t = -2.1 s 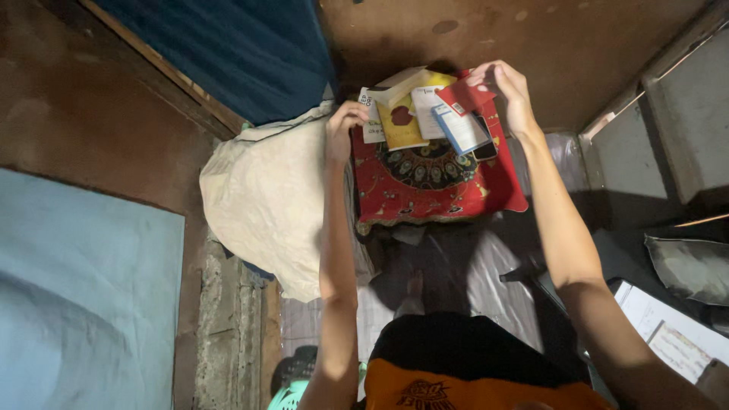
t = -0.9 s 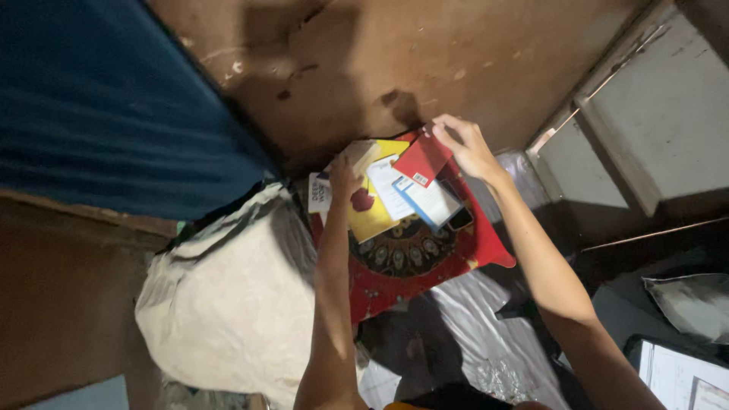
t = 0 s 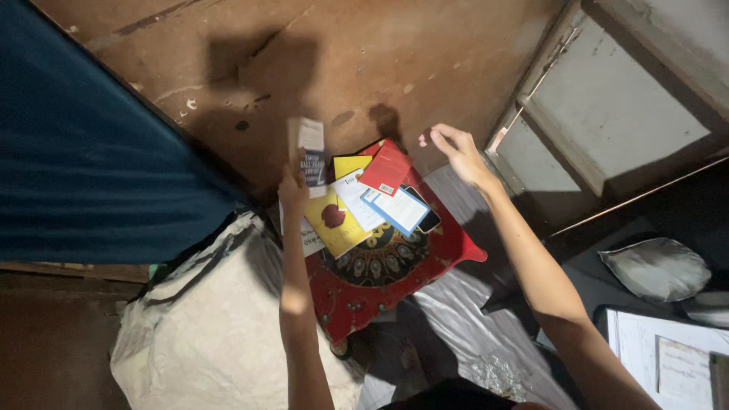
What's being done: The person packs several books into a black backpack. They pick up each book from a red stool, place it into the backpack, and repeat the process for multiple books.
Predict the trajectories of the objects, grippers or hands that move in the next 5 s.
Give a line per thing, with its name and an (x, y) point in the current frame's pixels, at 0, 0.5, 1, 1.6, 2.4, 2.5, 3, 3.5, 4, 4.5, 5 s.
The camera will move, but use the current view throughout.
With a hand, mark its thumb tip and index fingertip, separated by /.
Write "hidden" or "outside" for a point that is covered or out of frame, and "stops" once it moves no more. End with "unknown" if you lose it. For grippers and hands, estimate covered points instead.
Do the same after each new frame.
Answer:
white and blue 7 Habits book: (308, 154) (357, 142) (524, 197) outside outside outside outside outside outside outside outside
left hand: (300, 174)/(288, 164) (338, 175)/(329, 157) (485, 216)/(482, 192) (651, 260)/(665, 260) outside outside outside outside outside outside outside
right hand: (432, 133)/(425, 142) (472, 139)/(464, 141) (560, 210)/(550, 197) outside outside outside outside outside outside outside outside

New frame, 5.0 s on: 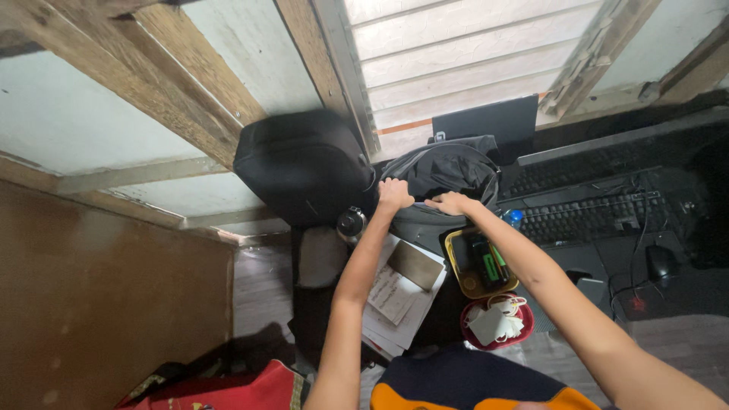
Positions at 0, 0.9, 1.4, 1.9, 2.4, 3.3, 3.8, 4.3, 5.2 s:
left hand: (409, 198)/(403, 188) (412, 185)/(407, 178) (416, 177)/(408, 177) (397, 155)/(404, 156) (364, 178)/(381, 180) (169, 370)/(192, 350) outside outside outside
right hand: (419, 203)/(426, 202) (430, 212)/(431, 204) (422, 209)/(425, 201) (462, 158)/(453, 167) (512, 156)/(491, 160) (262, 281)/(256, 284) outside outside outside

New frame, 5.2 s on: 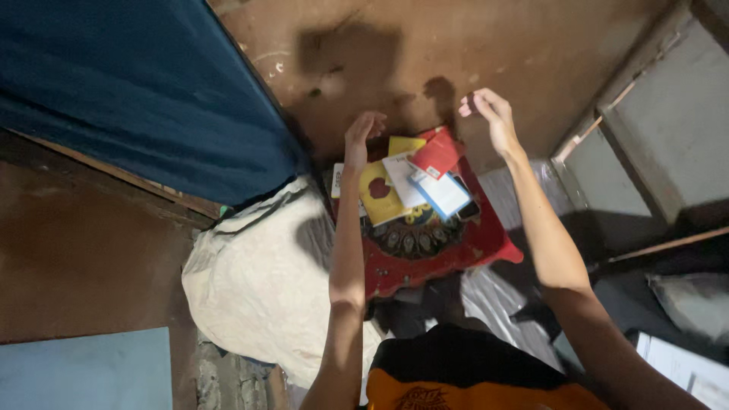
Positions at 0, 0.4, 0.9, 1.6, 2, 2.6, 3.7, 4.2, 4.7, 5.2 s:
red paperback book: (436, 155) (436, 155) (436, 155) (438, 152) (443, 112) (485, 124) outside outside outside outside
left hand: (369, 116)/(381, 117) (370, 107)/(382, 109) (373, 105)/(383, 108) (348, 109)/(361, 108) (347, 115)/(361, 114) (399, 130)/(412, 131) outside outside outside outside
right hand: (478, 95)/(467, 101) (467, 81)/(457, 89) (437, 128)/(442, 139) (428, 146)/(431, 153) (453, 110)/(450, 114) (516, 126)/(507, 128) outside outside outside outside

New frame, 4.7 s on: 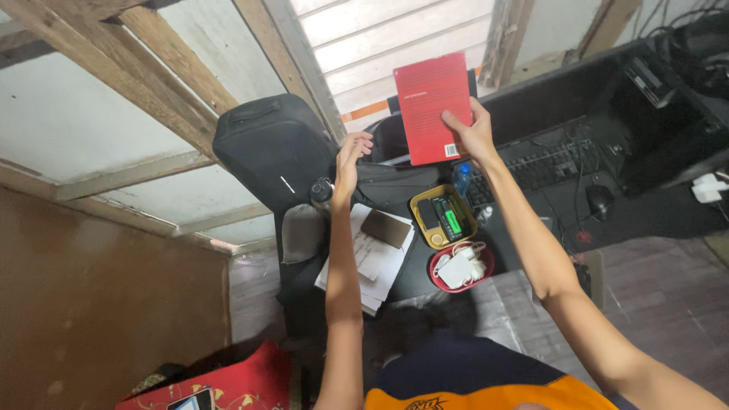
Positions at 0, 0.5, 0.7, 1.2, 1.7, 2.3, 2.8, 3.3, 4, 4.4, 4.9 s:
red paperback book: (435, 108) (393, 102) (392, 126) (397, 146) (399, 162) (404, 158) (404, 158) (404, 158) (404, 158) hidden hidden
left hand: (359, 141)/(369, 139) (370, 130)/(377, 130) (377, 133)/(378, 131) (375, 130)/(377, 128) (364, 134)/(368, 134) (365, 123)/(371, 124) (353, 119)/(362, 119) (329, 140)/(342, 136) (191, 283)/(201, 270) outside outside
right hand: (447, 111)/(447, 101) (404, 109)/(407, 95) (405, 132)/(403, 117) (416, 147)/(404, 140) (400, 162)/(404, 161) (405, 140)/(402, 143) (456, 60)/(444, 68) (448, 68)/(436, 75) (275, 173)/(269, 177) (128, 330)/(124, 335) outside

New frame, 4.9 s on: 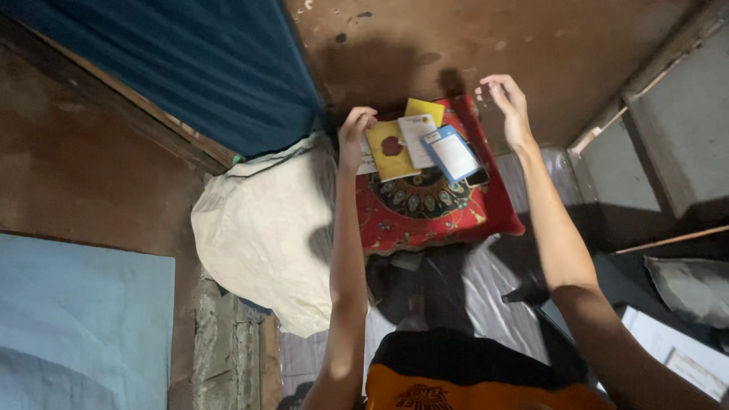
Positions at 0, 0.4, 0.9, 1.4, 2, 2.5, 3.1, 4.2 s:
light blue Zero to One book: (451, 154) (451, 154) (446, 151) (444, 129) (495, 101) (656, 159) outside outside
left hand: (363, 115)/(373, 115) (351, 112)/(361, 112) (349, 114)/(358, 116) (340, 118)/(352, 118) (382, 95)/(396, 102) (547, 117)/(553, 125) outside outside
right hand: (493, 85)/(483, 84) (432, 101)/(437, 99) (426, 177)/(436, 143) (443, 139)/(450, 124) (512, 105)/(521, 102) (700, 182)/(704, 181) outside outside

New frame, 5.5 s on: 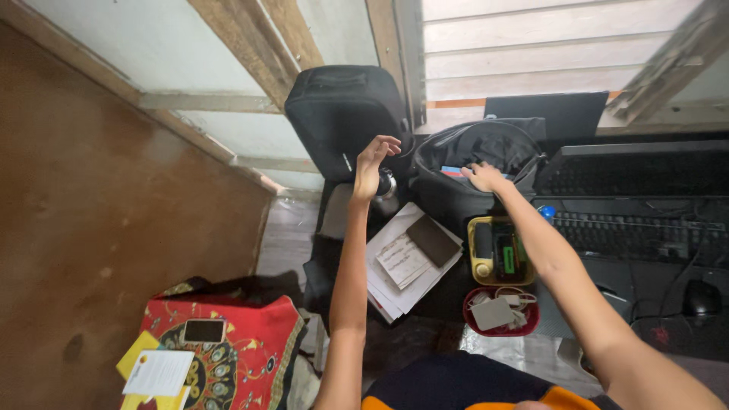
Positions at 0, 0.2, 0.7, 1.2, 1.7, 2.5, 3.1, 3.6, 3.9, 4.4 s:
white book with round yellow emblem: (158, 372) (158, 372) (158, 372) (158, 372) (158, 372) (158, 372) (158, 372) (163, 357) (166, 351) (96, 361)
left hand: (387, 142)/(398, 144) (396, 135)/(407, 138) (406, 137)/(420, 138) (305, 178)/(320, 173) (102, 335)/(122, 321) outside outside outside outside outside
right hand: (457, 168)/(463, 161) (481, 152)/(473, 155) (559, 127)/(544, 121) (441, 136)/(434, 132) (202, 221)/(199, 221) outside (111, 400)/(120, 384) (148, 409)/(129, 371) (148, 392)/(136, 380) (68, 389)/(81, 365)

